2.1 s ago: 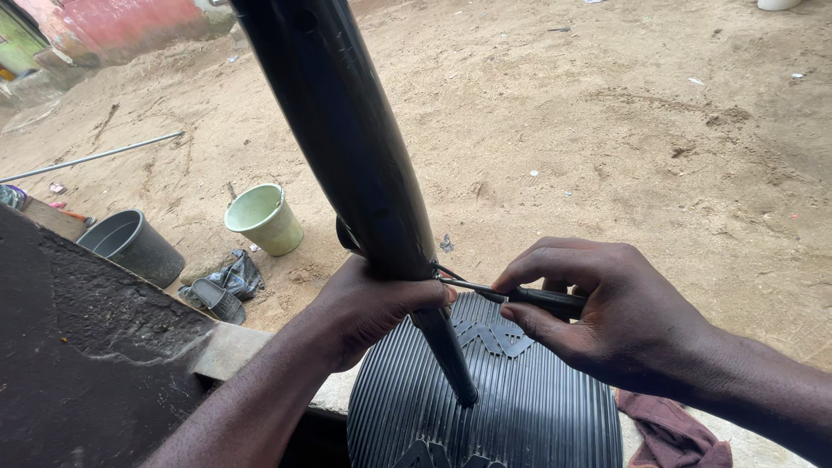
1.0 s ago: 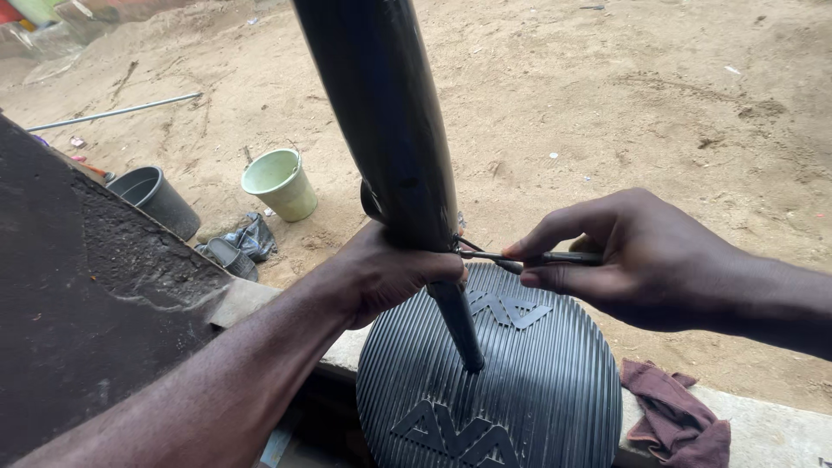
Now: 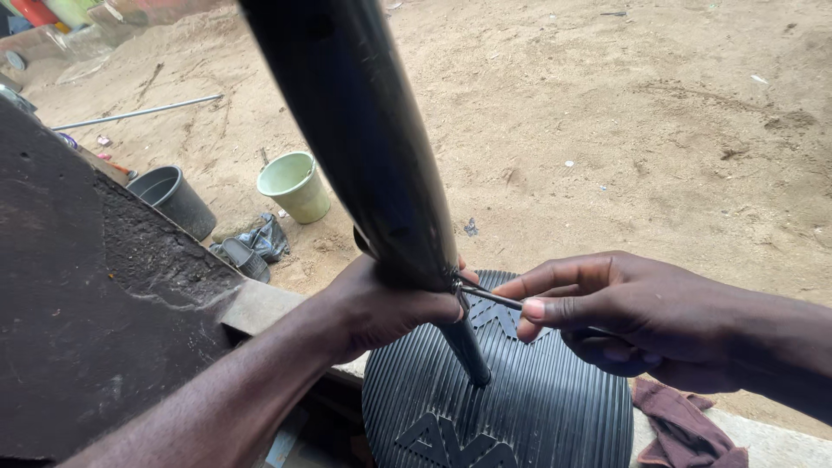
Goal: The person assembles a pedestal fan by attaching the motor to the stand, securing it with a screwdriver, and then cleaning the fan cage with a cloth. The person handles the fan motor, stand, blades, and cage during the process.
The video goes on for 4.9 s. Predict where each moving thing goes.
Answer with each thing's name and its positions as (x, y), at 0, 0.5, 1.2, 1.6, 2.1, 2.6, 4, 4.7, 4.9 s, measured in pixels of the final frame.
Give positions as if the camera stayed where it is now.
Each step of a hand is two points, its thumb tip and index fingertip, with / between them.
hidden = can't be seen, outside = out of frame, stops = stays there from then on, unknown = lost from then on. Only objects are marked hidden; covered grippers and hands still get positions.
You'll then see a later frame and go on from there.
black pedestal fan stand with motor: (413, 247) (404, 253) (380, 226) (214, 320) outside outside outside stops
black-handled screwdriver: (510, 303) (497, 303) (611, 185) (485, 257) outside outside outside outside outside
left hand: (460, 316)/(469, 285) (450, 320)/(459, 292) (460, 267)/(421, 251) (237, 414)/(209, 380) outside outside outside outside outside
right hand: (534, 306)/(516, 295) (533, 318)/(529, 310) (581, 225)/(601, 255) (358, 384)/(388, 415) unknown

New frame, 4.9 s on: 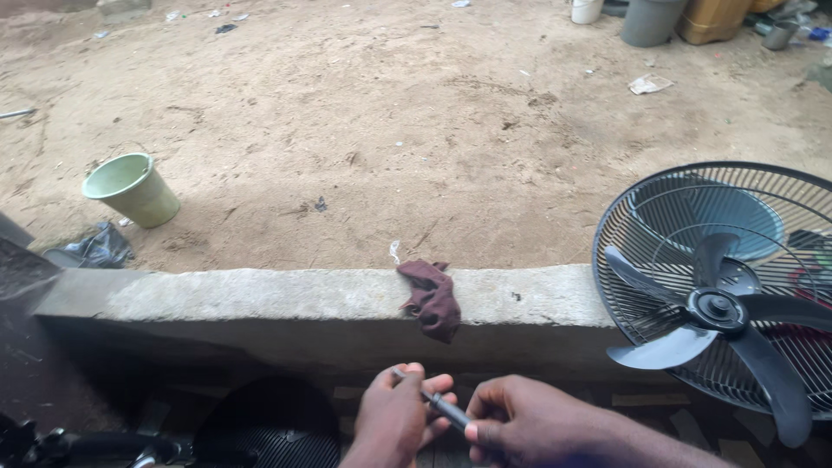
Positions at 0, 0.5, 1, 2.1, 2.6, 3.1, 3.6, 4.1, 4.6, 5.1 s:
black-handled screwdriver: (442, 407) (521, 308) (569, 262) (531, 276) stops
black five-blade fan propeller: (716, 312) (716, 312) (716, 312) (716, 312) (716, 312) (716, 312) (736, 337) (653, 274) (592, 266) (401, 319)
round blade cap: (716, 307) (716, 307) (716, 307) (716, 307) (731, 305) (675, 272) (661, 277) hidden hidden hidden
left hand: (418, 363)/(427, 371) (540, 307)/(536, 327) (552, 263)/(548, 275) (559, 267)/(544, 265) (638, 256)/(627, 264) (672, 244)/(651, 263) (665, 259)/(665, 265) (620, 245)/(585, 261) (555, 262)/(527, 281) (345, 357)/(342, 392)
right hand: (465, 423)/(467, 429) (574, 344)/(573, 352) (562, 293)/(565, 299) (614, 268)/(625, 270) (723, 301)/(760, 304) (685, 268)/(684, 279) (749, 327)/(784, 360) (678, 292)/(682, 320) (611, 276)/(621, 307) (416, 311)/(437, 330)

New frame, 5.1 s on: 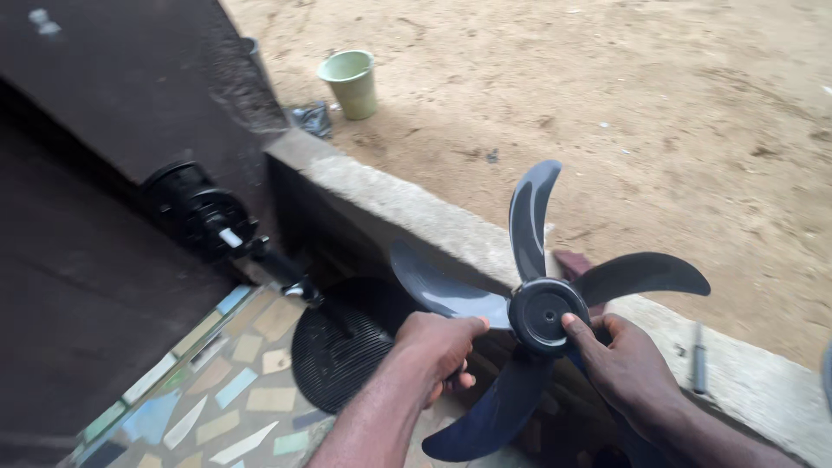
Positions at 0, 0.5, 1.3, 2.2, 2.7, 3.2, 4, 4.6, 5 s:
black five-blade fan propeller: (549, 316) (513, 364) outside outside outside outside hidden hidden hidden
left hand: (486, 323)/(470, 350) (430, 350)/(419, 375) outside outside outside outside outside outside outside
right hand: (569, 319)/(579, 346) (533, 364)/(553, 382) outside outside outside outside outside outside outside

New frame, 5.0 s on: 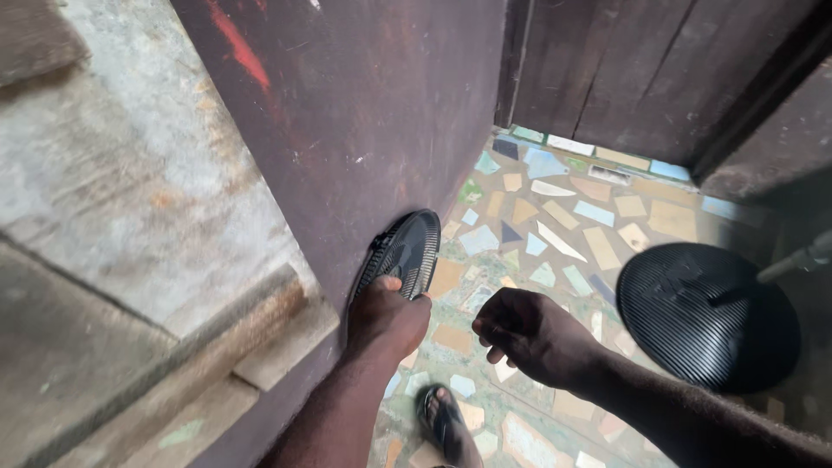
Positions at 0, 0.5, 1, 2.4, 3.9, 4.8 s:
black plastic locking nut: hidden hidden hidden (720, 225) outside outside
black rear fan cage with open hub: (397, 266) (397, 266) (438, 245) (803, 283) outside outside
left hand: (424, 301)/(395, 288) (406, 270)/(388, 265) (458, 246)/(432, 245) (732, 236)/(694, 223) outside outside
right hand: (475, 327)/(484, 336) (432, 270)/(442, 284) (424, 240)/(432, 260) (743, 212)/(711, 241) outside outside

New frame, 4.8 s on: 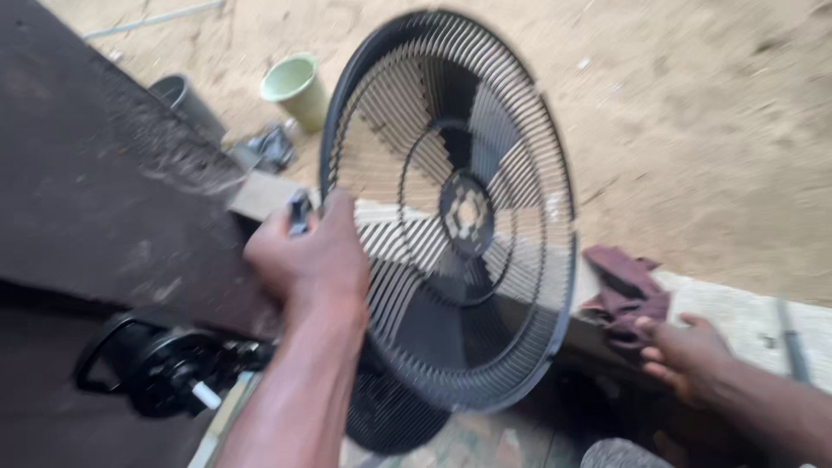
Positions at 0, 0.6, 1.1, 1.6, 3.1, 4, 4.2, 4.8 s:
black plastic locking nut: (299, 212) (371, 166) (267, 247) (168, 347) (195, 320) (314, 373) (323, 348) (311, 301)
black rear fan cage with open hub: (465, 214) (526, 179) (534, 178) (425, 316) (365, 342) (387, 347) (395, 372) (386, 370)
maroon cloth: (627, 292) (580, 258) (580, 294) (459, 418) (394, 254) (429, 190) (439, 248) (379, 223)
left hand: (347, 201)/(341, 233) (404, 154)/(399, 181) (301, 213)/(326, 228) (194, 298)/(234, 312) (254, 294)/(246, 359) (364, 393)/(327, 419) (356, 376)/(347, 389) (339, 319)/(329, 327)
right hand: (644, 333)/(675, 329) (630, 185)/(599, 194) (447, 186)/(425, 129) (336, 344)/(255, 317) (318, 85)/(335, 90) (395, 196)/(394, 184) (393, 186)/(404, 177) (345, 237)/(353, 208)

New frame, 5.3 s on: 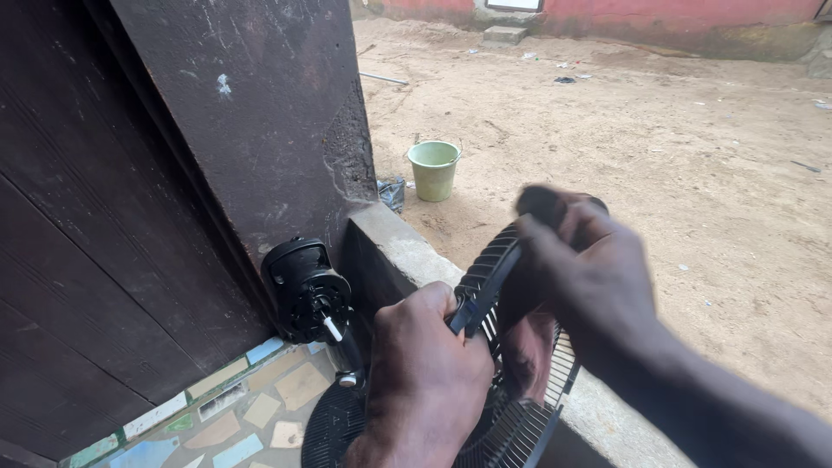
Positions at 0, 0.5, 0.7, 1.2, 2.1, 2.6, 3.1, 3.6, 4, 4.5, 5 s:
black plastic locking nut: (462, 313) (486, 280) (487, 310) (463, 271) (472, 283) (460, 293) (466, 300) (462, 265) (448, 298) (387, 267) (363, 256)
black rear fan cage with open hub: (514, 351) (521, 358) (519, 332) (555, 342) (526, 372) (519, 367) (528, 344) (523, 382) (508, 381) (498, 405) (573, 351)
maroon cloth: (529, 319) (545, 232) (560, 233) (519, 247) (519, 264) (542, 312) (568, 282) (519, 270) (532, 325) (530, 325) (550, 339)
left hand: (477, 327)/(466, 332) (513, 313)/(485, 327) (505, 354)/(474, 347) (472, 286)/(468, 295) (478, 301)/(463, 300) (470, 338)/(448, 319) (501, 364)/(440, 318) (479, 306)/(445, 286) (469, 349)/(435, 327) (411, 317)/(395, 294) (411, 276)/(403, 280)
right hand: (521, 233)/(524, 234) (525, 237)/(520, 242) (547, 238)/(548, 244) (489, 261)/(498, 248) (492, 280)/(493, 266) (537, 243)/(532, 239) (563, 240)/(564, 244) (492, 277)/(497, 262) (527, 239)/(522, 229) (569, 211)/(545, 217) (484, 259)/(475, 233)

